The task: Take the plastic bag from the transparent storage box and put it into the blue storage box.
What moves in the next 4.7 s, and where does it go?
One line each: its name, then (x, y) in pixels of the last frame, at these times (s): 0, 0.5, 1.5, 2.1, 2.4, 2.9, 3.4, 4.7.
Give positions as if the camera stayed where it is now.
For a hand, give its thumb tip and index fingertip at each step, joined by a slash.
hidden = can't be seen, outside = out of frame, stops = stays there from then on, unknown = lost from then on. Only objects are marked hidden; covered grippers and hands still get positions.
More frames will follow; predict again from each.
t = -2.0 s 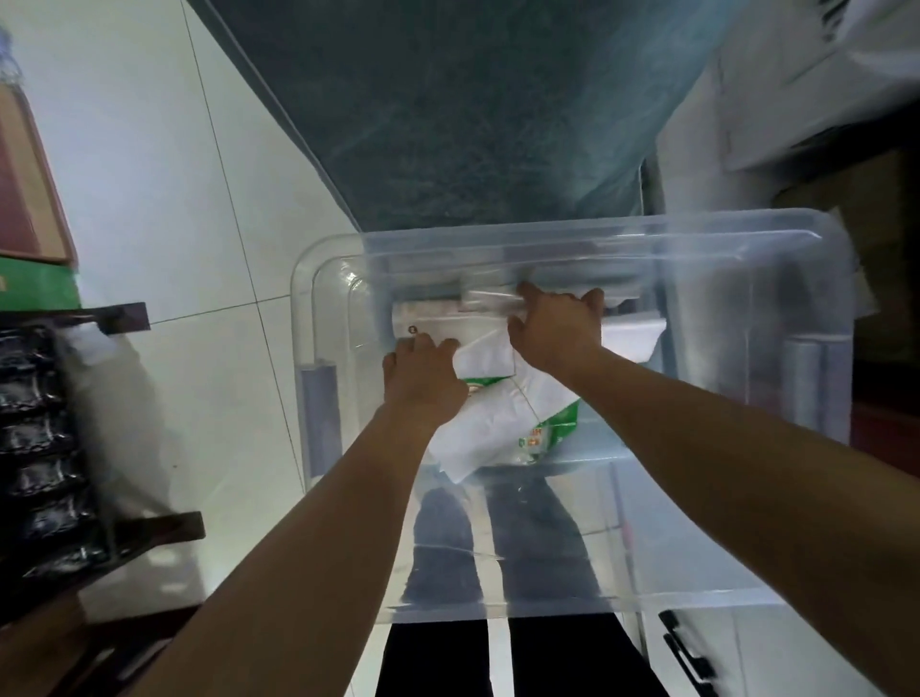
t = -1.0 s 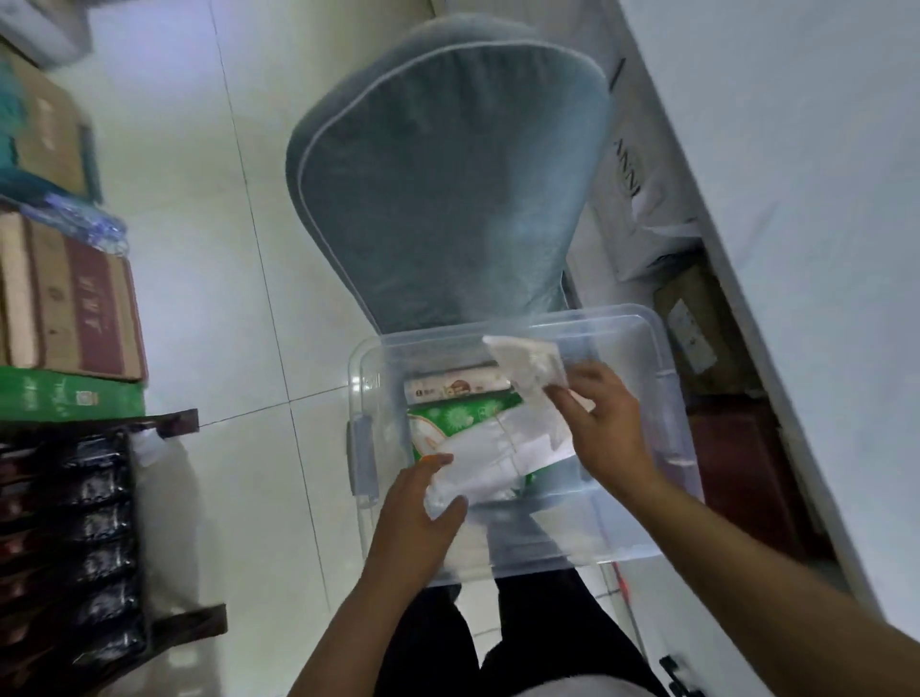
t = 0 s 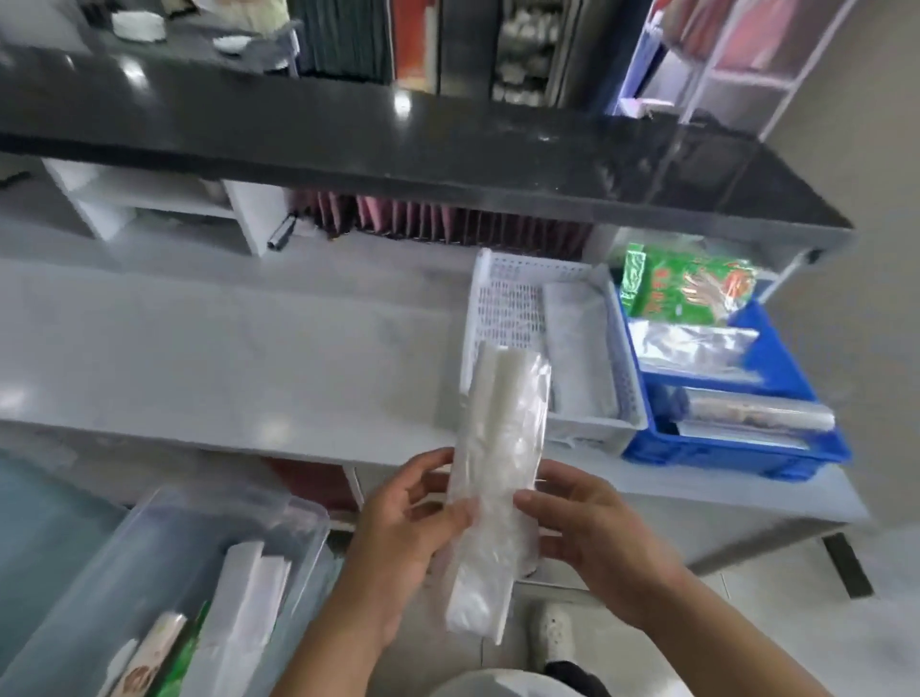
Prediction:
clear plastic bag bundle: (497, 489) (809, 339) (729, 321) (717, 332) (720, 334) (723, 338) (725, 335) (788, 322)
left hand: (491, 507)/(466, 452) (754, 360)/(737, 347) (716, 284)/(702, 285) (659, 329)/(664, 319) (660, 334)/(671, 319) (663, 337)/(669, 322) (664, 328)/(672, 327) (572, 436)/(545, 371)
right hand: (513, 497)/(496, 475) (779, 374)/(746, 361) (713, 322)/(705, 329) (717, 342)/(707, 324) (723, 339)/(715, 333) (722, 344)/(719, 335) (726, 338)/(716, 330) (632, 393)/(614, 348)

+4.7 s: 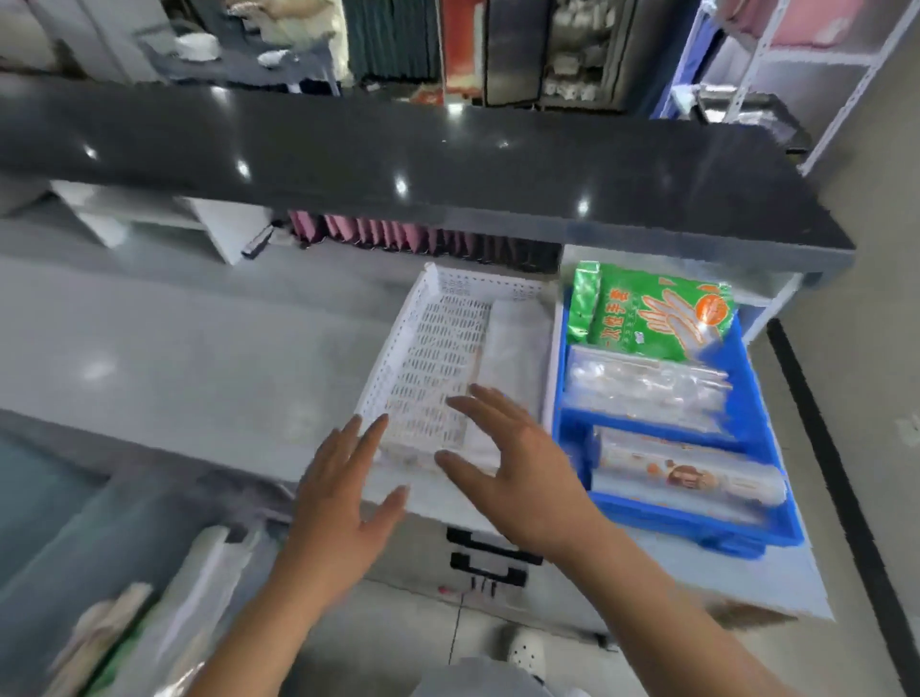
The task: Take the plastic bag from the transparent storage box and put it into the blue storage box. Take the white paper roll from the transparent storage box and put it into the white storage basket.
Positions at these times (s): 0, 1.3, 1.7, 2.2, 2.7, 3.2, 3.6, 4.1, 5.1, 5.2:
white rubber-banded roll: (170, 618) (170, 618) (175, 603) (146, 603) (109, 635) (56, 673) outside outside (344, 391) (344, 391)
white rubber-banded roll: hidden (147, 584) (147, 584) (147, 584) (171, 609) (186, 610) (85, 612) (48, 583) (464, 424) (463, 414)
left hand: (412, 483)/(388, 410) (105, 642)/(96, 634) (188, 615)/(172, 586) (122, 618)/(125, 604) (85, 650)/(75, 651) (37, 681)/(14, 689) outside outside (319, 358)/(322, 338) (335, 362)/(341, 344)
right hand: (445, 449)/(452, 393) (133, 599)/(149, 583) (193, 601)/(210, 587) (166, 592)/(175, 582) (165, 618)/(202, 621) (170, 623)/(206, 618) (98, 607)/(110, 588) (86, 574)/(85, 547) (487, 419)/(486, 405) (487, 409)/(485, 395)

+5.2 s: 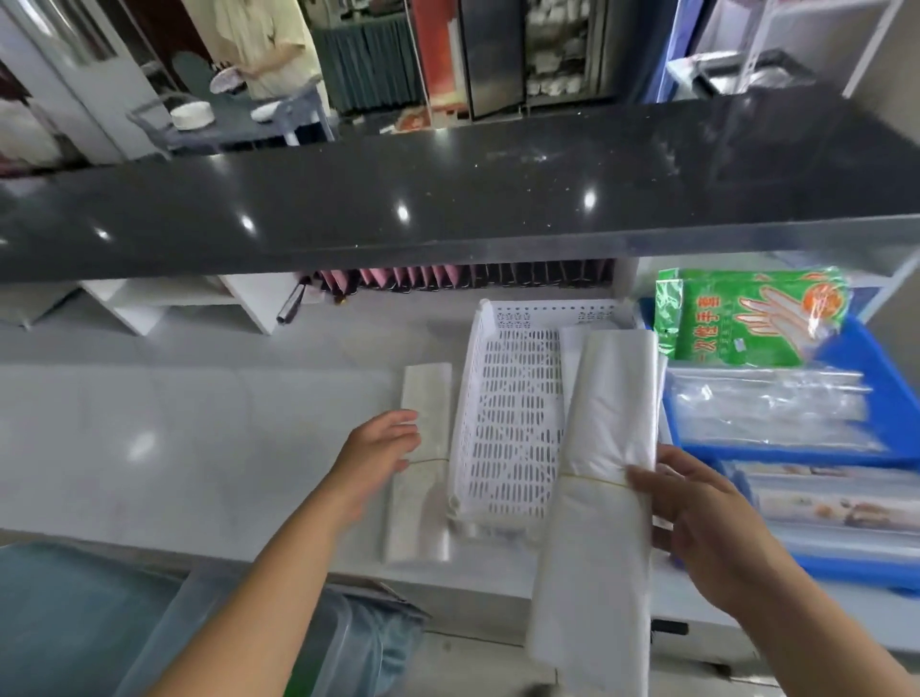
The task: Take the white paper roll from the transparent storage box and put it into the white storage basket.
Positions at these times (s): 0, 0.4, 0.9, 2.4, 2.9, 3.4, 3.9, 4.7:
white rubber-banded roll: (423, 461) (423, 461) (423, 461) (378, 464) (517, 462) (579, 441) (566, 413) (498, 412)
white rubber-banded roll: (599, 492) (531, 388) (497, 406) (499, 406) (499, 406) (499, 406) (499, 406) hidden
left hand: (415, 438)/(416, 415) (460, 410)/(469, 379) (455, 407)/(467, 366) (364, 462)/(365, 435) (492, 448)/(489, 419) (461, 477)/(474, 416) (465, 476)/(470, 414) (456, 450)/(465, 411)
right hand: (627, 481)/(614, 461) (550, 366)/(549, 353) (496, 441)/(511, 390) (511, 464)/(519, 438) (528, 487)/(523, 447) (586, 461)/(588, 428) (572, 428)/(571, 398) (517, 462)/(528, 412)

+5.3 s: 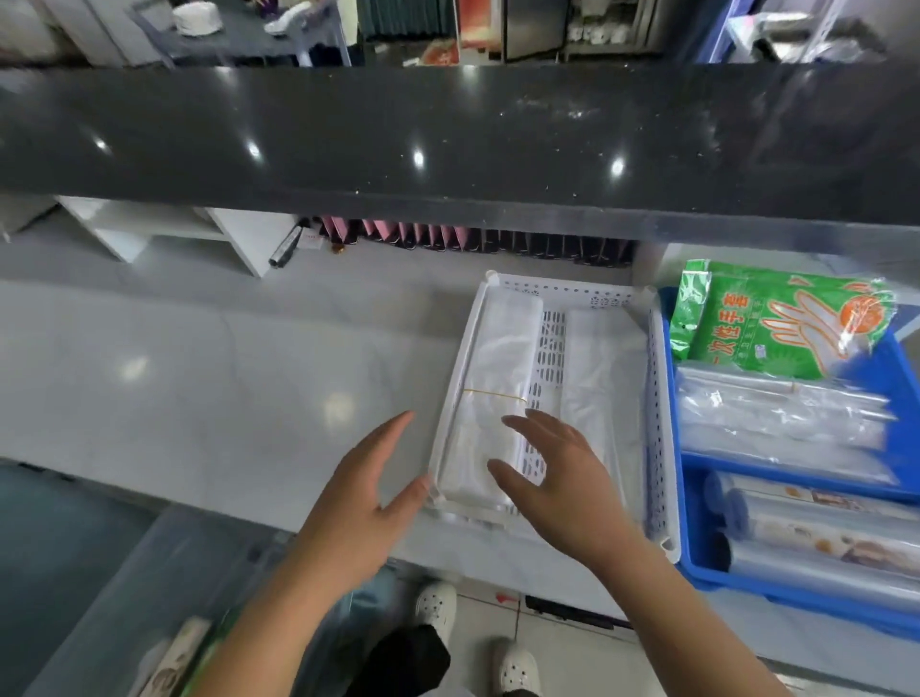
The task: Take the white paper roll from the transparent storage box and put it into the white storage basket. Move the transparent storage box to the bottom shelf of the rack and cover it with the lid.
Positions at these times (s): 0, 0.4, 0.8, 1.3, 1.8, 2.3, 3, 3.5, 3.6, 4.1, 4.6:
transparent storage box: (180, 618) (180, 618) (180, 618) (180, 618) outside outside outside outside outside outside outside
left hand: (429, 473)/(413, 405) outside/(410, 586) outside outside outside outside outside outside outside outside outside
right hand: (492, 457)/(503, 411) (472, 691)/(471, 589) outside outside outside (192, 586)/(211, 595) outside outside outside unknown

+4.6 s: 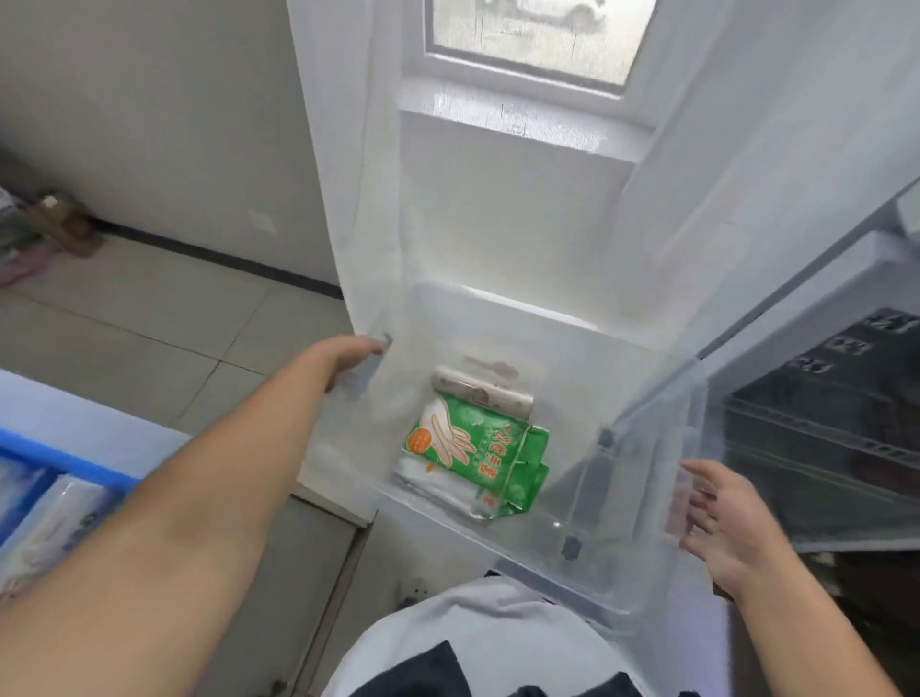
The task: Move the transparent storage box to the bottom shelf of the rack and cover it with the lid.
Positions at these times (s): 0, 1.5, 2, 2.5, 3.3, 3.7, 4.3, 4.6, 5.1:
transparent storage box: (510, 453) (81, 163) outside outside outside outside outside outside outside
left hand: (390, 349)/(375, 353) outside outside outside outside outside outside outside outside
right hand: (679, 464)/(667, 471) (127, 51)/(149, 97) outside outside outside outside outside outside outside

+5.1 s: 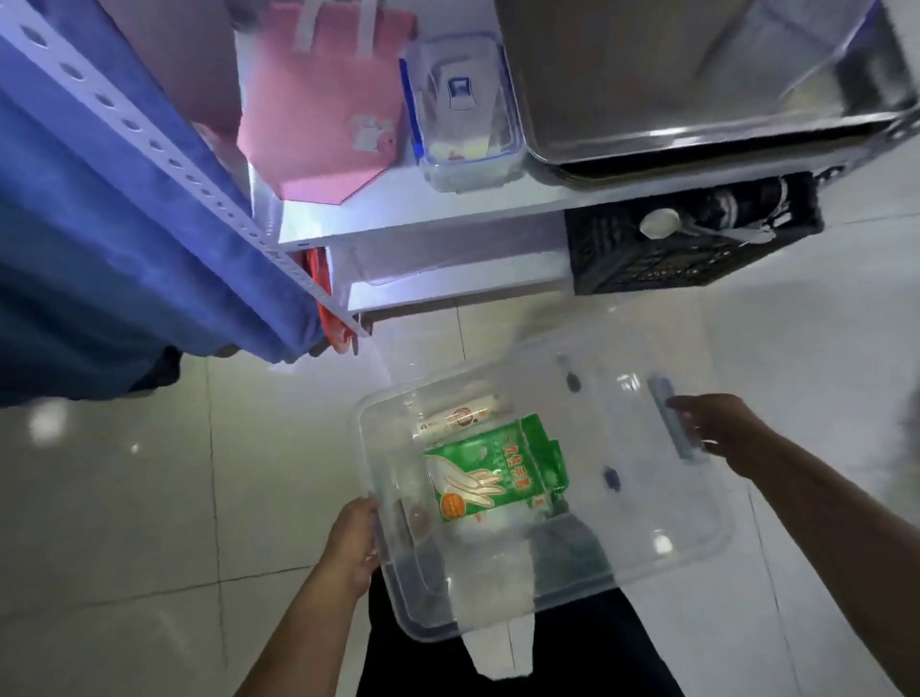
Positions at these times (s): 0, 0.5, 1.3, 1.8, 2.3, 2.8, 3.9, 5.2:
transparent storage box: (535, 477) (482, 429) (467, 418) (464, 459) stops
transparent box lid: (453, 256) (453, 256) (453, 256) (435, 280) (442, 309) (461, 330) (479, 397) (482, 396)
left hand: (385, 504)/(395, 508) (389, 425)/(394, 432) (388, 312)/(381, 296) (389, 334)/(392, 326) (412, 327)/(406, 322) (354, 322)/(333, 304) (403, 385)/(383, 371) (400, 403)/(394, 389)
right hand: (666, 407)/(680, 417) (591, 421)/(597, 427) (548, 372)/(570, 366) (542, 371)/(571, 356) (539, 353)/(577, 335) (573, 321)/(572, 315) (559, 391)/(566, 402) (557, 387)/(571, 376)

